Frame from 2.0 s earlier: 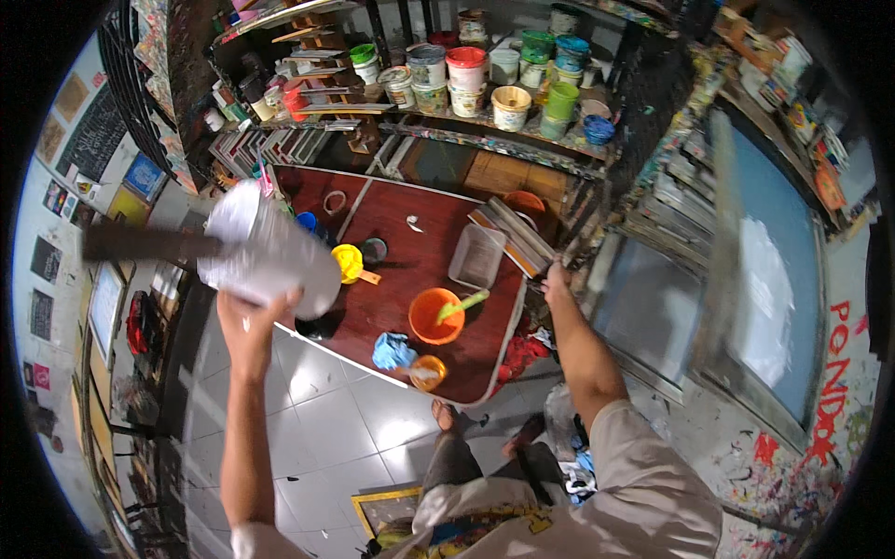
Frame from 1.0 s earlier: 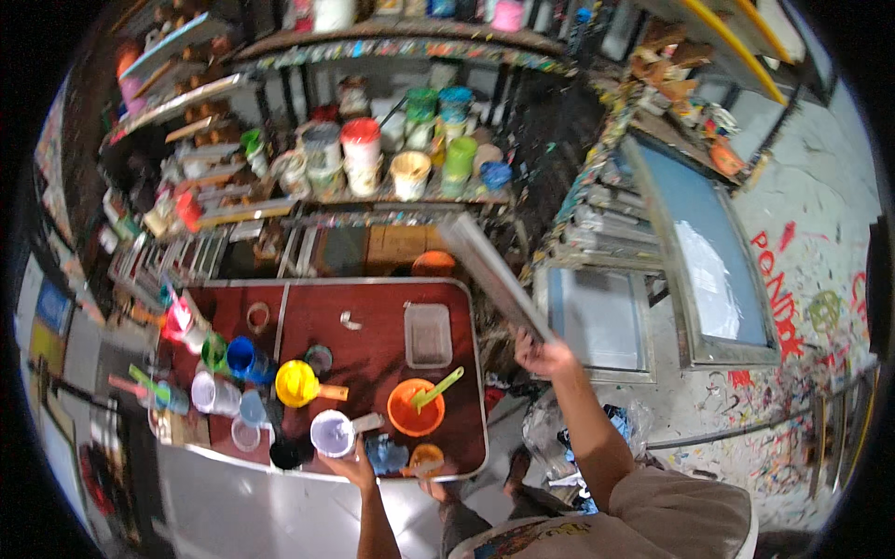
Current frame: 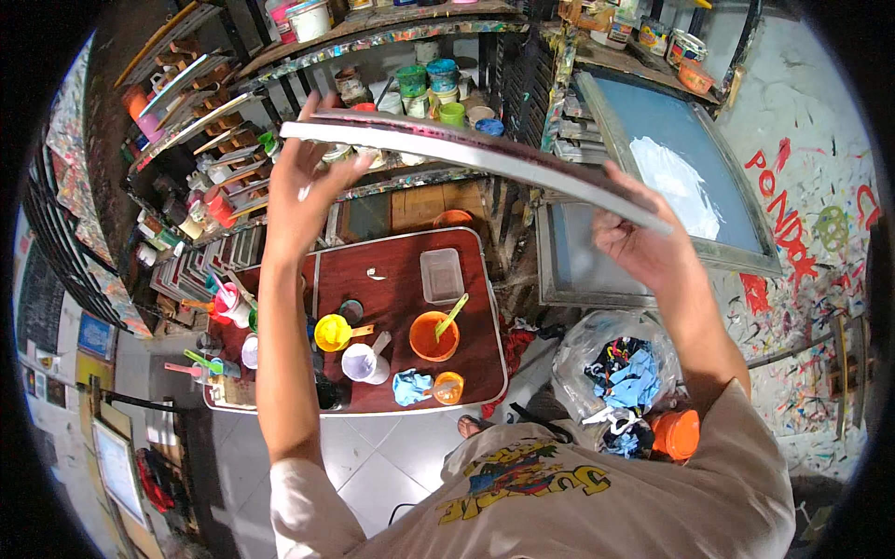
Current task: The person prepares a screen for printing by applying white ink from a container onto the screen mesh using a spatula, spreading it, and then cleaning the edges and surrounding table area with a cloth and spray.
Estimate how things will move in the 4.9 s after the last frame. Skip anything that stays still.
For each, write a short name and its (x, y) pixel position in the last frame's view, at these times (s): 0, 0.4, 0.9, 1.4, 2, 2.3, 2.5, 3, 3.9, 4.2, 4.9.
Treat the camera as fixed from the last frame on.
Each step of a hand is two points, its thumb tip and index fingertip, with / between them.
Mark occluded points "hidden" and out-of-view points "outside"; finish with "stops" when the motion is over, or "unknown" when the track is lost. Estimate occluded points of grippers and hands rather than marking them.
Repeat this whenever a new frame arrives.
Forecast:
wooden squeegee with white blade: (482, 157) (612, 43) outside (657, 10) hidden hidden hidden hidden (621, 2) stops
orange spray bottle: (447, 387) (447, 387) (447, 387) (447, 387) (447, 387) (447, 387) (448, 387) (457, 402) (791, 273) (791, 236) (781, 207)
left hand: (353, 157)/(318, 105) (458, 37)/(437, 1) outside (515, 6)/outside (422, 409)/(420, 409) (414, 404)/(402, 400) (412, 424)/(399, 415) (423, 439)/(419, 437) (599, 289)/(599, 271) (648, 198)/(636, 183) (652, 168)/(635, 152)
right hand: (619, 170)/(599, 170) (708, 68)/(694, 66) (655, 4)/(643, 2) (643, 10)/(632, 17) (758, 292)/(753, 281) (509, 390)/(498, 368) (467, 402)/(449, 372) (458, 406)/(454, 387) (794, 237)/(771, 210) (758, 192)/(747, 205) (745, 196)/(732, 188)

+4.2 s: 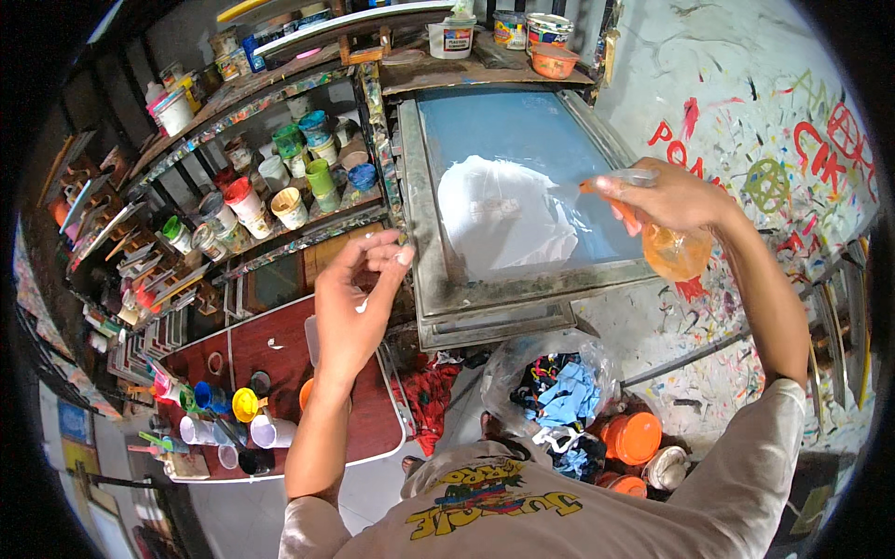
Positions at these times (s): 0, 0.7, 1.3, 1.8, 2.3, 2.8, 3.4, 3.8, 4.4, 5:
orange spray bottle: (668, 235) (654, 194) (681, 207) (601, 142) (594, 181) (669, 210) (679, 196) (684, 210) (606, 154) (650, 286)
left hand: (408, 258)/(400, 240) (446, 204)/(425, 191) (452, 216)/(435, 201) (451, 219)/(435, 206) (443, 221)/(428, 206) (444, 217)/(430, 204) (443, 218)/(429, 206) (442, 221)/(428, 208) (439, 216)/(425, 202) (284, 429)/(289, 434)
right hand: (599, 188)/(603, 206) (593, 195)/(578, 188) (630, 202)/(611, 196) (535, 135)/(559, 143) (523, 189)/(533, 175) (616, 212)/(600, 206) (632, 183)/(618, 174) (638, 198)/(623, 187) (544, 134)/(537, 129) (644, 259)/(634, 233)

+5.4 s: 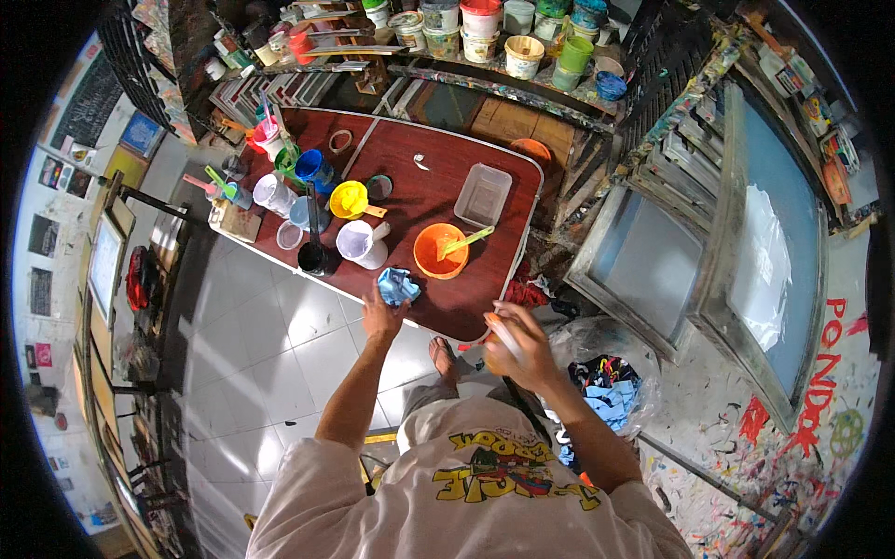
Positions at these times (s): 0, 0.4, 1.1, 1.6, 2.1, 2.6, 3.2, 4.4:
orange spray bottle: (501, 340) (443, 308) (455, 313) (466, 317) stops
light blue cloth: (397, 286) (391, 298) (516, 314) (595, 360) (705, 374) (740, 322) (799, 297) (777, 261)
left hand: (410, 305)/(377, 284) (401, 310)/(384, 300) (502, 347)/(502, 294) (680, 316)/(667, 177) (745, 337)/(774, 228) (770, 310)/(790, 225) (760, 323)/(807, 221) (741, 307)/(750, 231)
right hand: (492, 350)/(495, 321) (429, 311)/(446, 290) (535, 315)/(526, 291) (604, 385)/(647, 340) (712, 388)/(744, 363) (736, 349)/(759, 330) (815, 305)/(813, 300) (796, 236)/(791, 240)

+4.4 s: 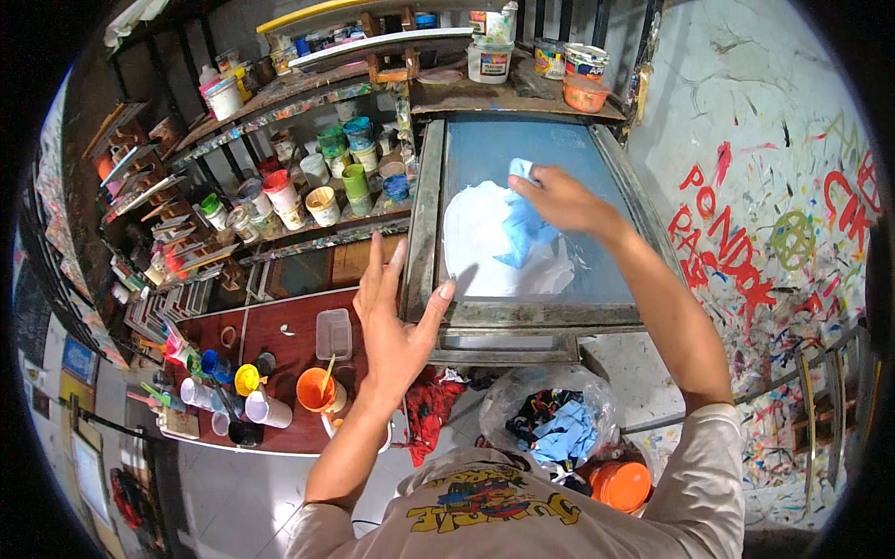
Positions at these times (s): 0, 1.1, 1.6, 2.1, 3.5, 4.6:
light blue cloth: (524, 221) (464, 264) (490, 299) (543, 267) (454, 194) (474, 288)
left hand: (451, 292)/(406, 241) (398, 291)/(389, 259) (375, 316)/(365, 262) (381, 303)/(375, 262) (384, 304)/(384, 269) (373, 311)/(366, 271)
right hand: (509, 190)/(526, 193) (508, 286)/(470, 271) (539, 309)/(519, 315) (578, 284)/(544, 271) (495, 223)/(469, 216) (544, 306)/(513, 311)

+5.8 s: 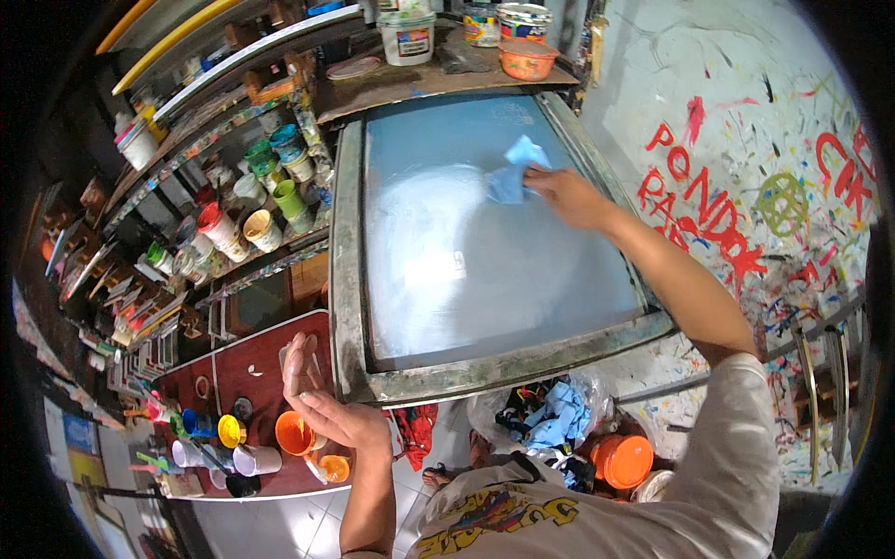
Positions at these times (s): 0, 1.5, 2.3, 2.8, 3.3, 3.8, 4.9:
light blue cloth: (517, 170) (455, 285) (405, 247) (376, 286) (406, 343) (477, 297) (452, 162)
right hand: (540, 200)/(512, 189) (486, 298)/(446, 285) (410, 265)/(388, 263) (418, 275)/(392, 271) (460, 356)/(424, 363) (527, 300)/(485, 288) (464, 185)/(445, 172)

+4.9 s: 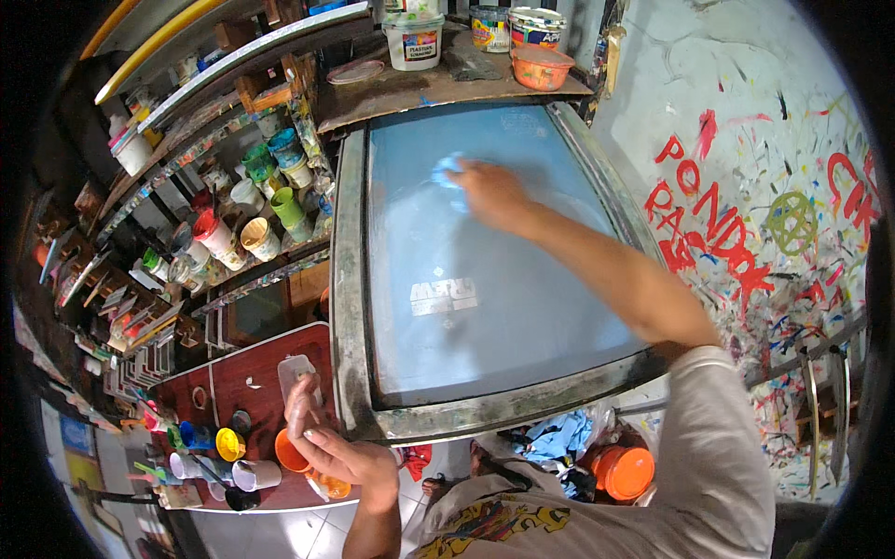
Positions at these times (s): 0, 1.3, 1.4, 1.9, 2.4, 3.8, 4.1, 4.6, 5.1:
light blue cloth: (452, 177) (560, 187) (492, 216) (395, 279) (376, 321) (549, 261) (553, 283) (556, 199) (469, 269)
left hand: (301, 438)/(296, 394) (305, 404)/(291, 379) (301, 405)/(288, 379) (301, 415)/(289, 390) (297, 423)/(283, 393) (302, 417)/(287, 391) (300, 413)/(286, 393) (314, 398)/(295, 378) (310, 406)/(292, 389)
right hand: (465, 203)/(444, 188) (569, 224)/(542, 198) (535, 243)/(504, 219) (445, 274)/(407, 267) (403, 299)/(373, 299) (560, 277)/(541, 269) (568, 295)/(551, 289) (578, 224)/(547, 205) (487, 283)/(470, 283)

